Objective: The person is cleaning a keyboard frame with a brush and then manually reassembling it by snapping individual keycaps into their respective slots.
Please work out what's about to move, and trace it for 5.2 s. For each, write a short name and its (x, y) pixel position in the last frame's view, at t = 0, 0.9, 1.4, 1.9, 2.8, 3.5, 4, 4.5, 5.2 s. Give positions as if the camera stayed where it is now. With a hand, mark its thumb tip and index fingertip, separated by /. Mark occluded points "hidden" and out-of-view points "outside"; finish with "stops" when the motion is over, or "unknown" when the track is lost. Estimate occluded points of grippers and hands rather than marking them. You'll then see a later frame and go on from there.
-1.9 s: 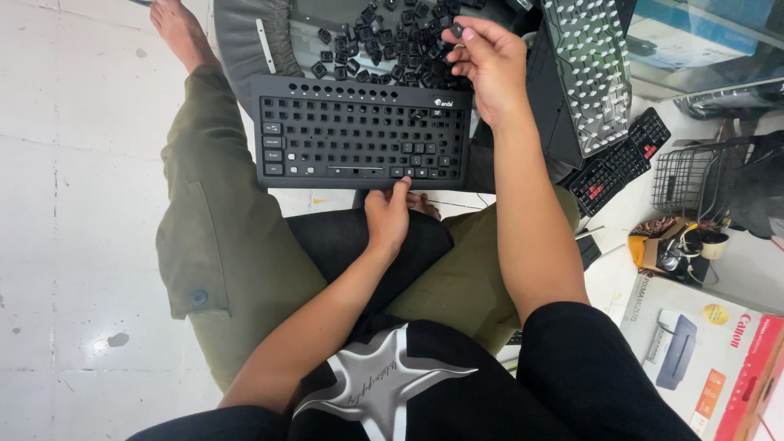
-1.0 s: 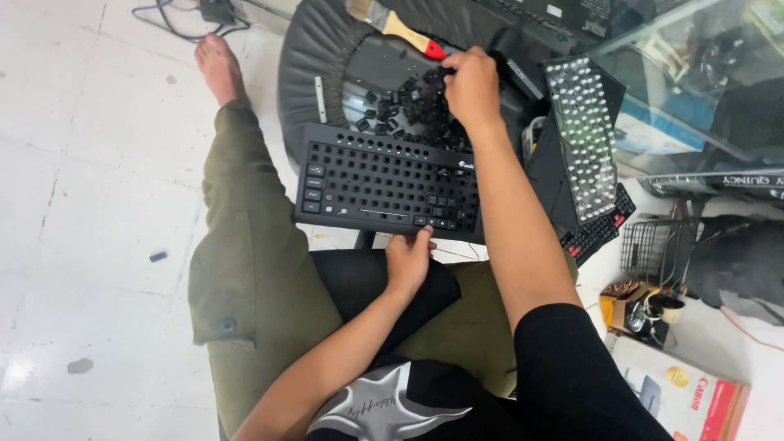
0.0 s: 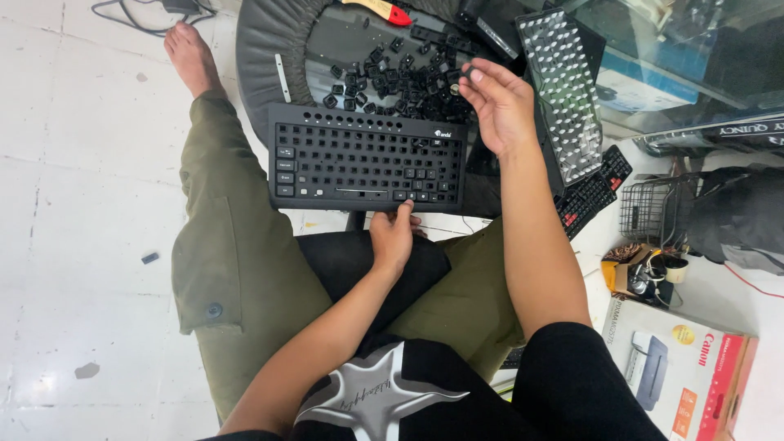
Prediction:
black keycap: (467, 72) (475, 195) (498, 214) (476, 199) (460, 199) (458, 199) (449, 206) stops
right hand: (473, 74)/(473, 64) (482, 201)/(483, 187) (505, 222)/(507, 209) (470, 205)/(479, 188) (464, 205)/(469, 189) (460, 203)/(466, 191) (451, 209)/(448, 202) stops

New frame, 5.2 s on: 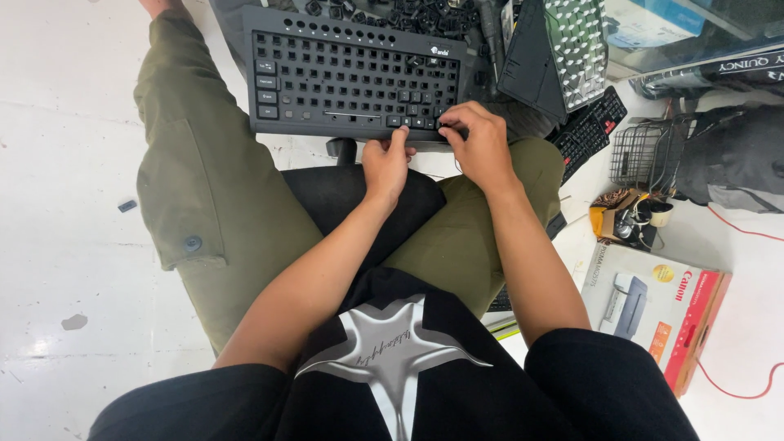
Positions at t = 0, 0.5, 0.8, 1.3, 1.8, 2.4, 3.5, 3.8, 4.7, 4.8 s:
black keycap: hidden hidden hidden hidden outside outside (410, 3) hidden hidden hidden
right hand: (445, 129)/(442, 121) (447, 127)/(440, 104) (443, 130)/(442, 115) (441, 110)/(438, 99) outside outside (410, 6)/outside outside outside outside

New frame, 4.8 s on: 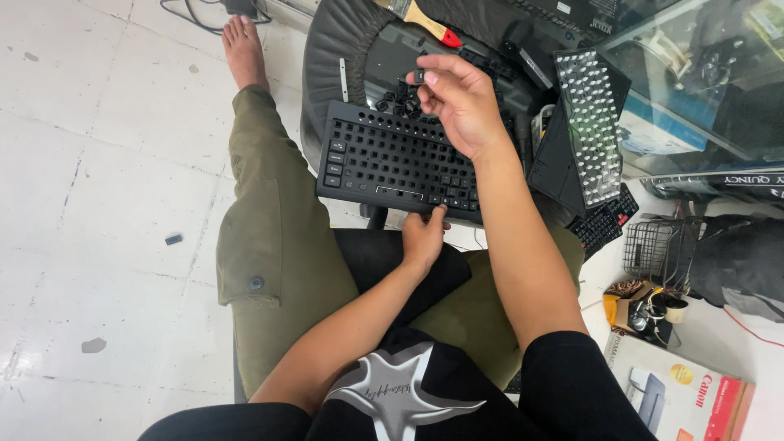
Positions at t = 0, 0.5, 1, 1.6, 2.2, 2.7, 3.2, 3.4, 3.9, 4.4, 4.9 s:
black keycap: (419, 76) (438, 98) (349, 124) (338, 130) (341, 137) (338, 125) stops
black keycap: hidden hidden hidden hidden hidden (393, 93) (393, 87) (406, 107) (429, 128) (463, 114) (483, 102)
right hand: (426, 78)/(419, 64) (439, 104)/(439, 92) (351, 127)/(340, 117) (341, 135)/(335, 127) (341, 132)/(339, 132) (392, 95)/(388, 87) (398, 92)/(388, 78) (412, 109)/(403, 96) (434, 130)/(429, 116) (462, 123)/(462, 106) (481, 109)/(480, 93)

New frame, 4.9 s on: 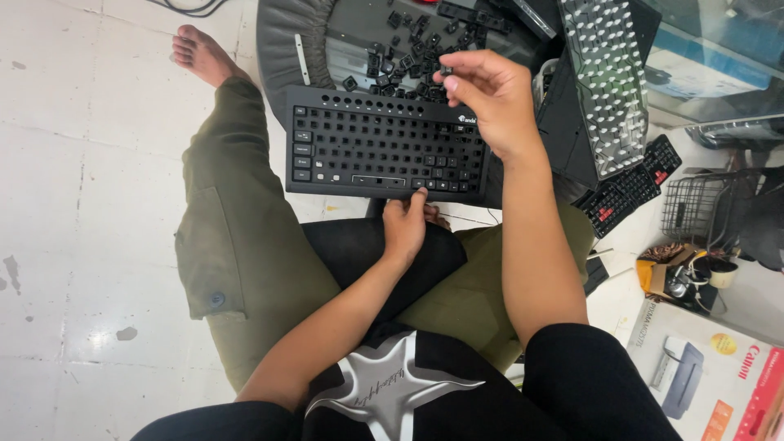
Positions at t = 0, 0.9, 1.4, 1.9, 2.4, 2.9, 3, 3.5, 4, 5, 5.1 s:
black keycap: (446, 72) (441, 136) (450, 123) (459, 115) (450, 130) (446, 133) (446, 134) (500, 61) hidden hidden hidden
right hand: (445, 82)/(442, 62) (447, 143)/(443, 131) (453, 123)/(446, 123) (459, 119)/(458, 114) (456, 133)/(449, 126) (452, 137)/(446, 130) (453, 138)/(446, 130) (506, 63)/(495, 57) (490, 68)/(485, 49) (523, 55)/(516, 47) (511, 56)/(510, 32)

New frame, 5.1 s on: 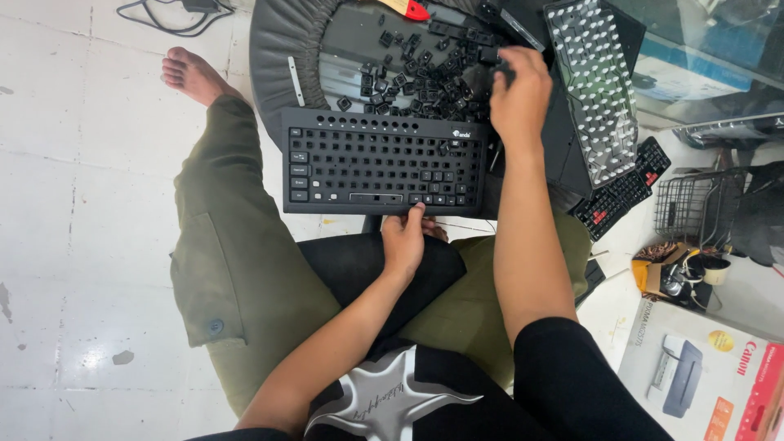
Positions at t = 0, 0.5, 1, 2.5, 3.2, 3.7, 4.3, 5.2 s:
black keycap: hidden hidden hidden (448, 94) (461, 78) (468, 75) hidden hidden
left hand: (419, 204)/(429, 216) (417, 204)/(429, 217) (419, 204)/(432, 218) (419, 204)/(433, 223) (419, 204)/(433, 218) (422, 209)/(425, 212) (354, 90)/(354, 96) (370, 49)/(373, 29)
right hand: (502, 73)/(500, 50) (497, 78)/(483, 68) (437, 109)/(445, 75) (447, 96)/(446, 86) (462, 77)/(461, 75) (469, 76)/(465, 73) (446, 108)/(446, 98) (446, 72)/(435, 67)

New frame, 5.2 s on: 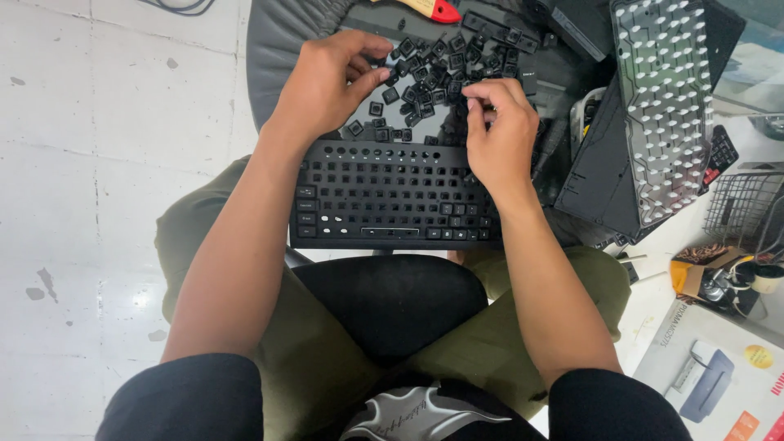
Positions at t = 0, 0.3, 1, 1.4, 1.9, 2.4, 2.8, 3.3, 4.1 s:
black keycap: hidden hidden hidden hidden hidden (461, 97) (466, 93) (473, 90) (577, 77)
left hand: (384, 74)/(388, 50) (389, 76)/(388, 55) (420, 98)/(426, 66) (414, 87)/(417, 77) (424, 115)/(425, 76) (408, 79)/(410, 53) (394, 67)/(405, 43) (420, 106)/(427, 83) (415, 61)/(424, 36)
right hand: (475, 99)/(463, 94) (422, 118)/(426, 108) (429, 116)/(431, 88) (467, 102)/(456, 94) (432, 118)/(439, 91) (464, 101)/(461, 93) (472, 96)/(470, 86) (482, 94)/(475, 83) (564, 85)/(578, 67)

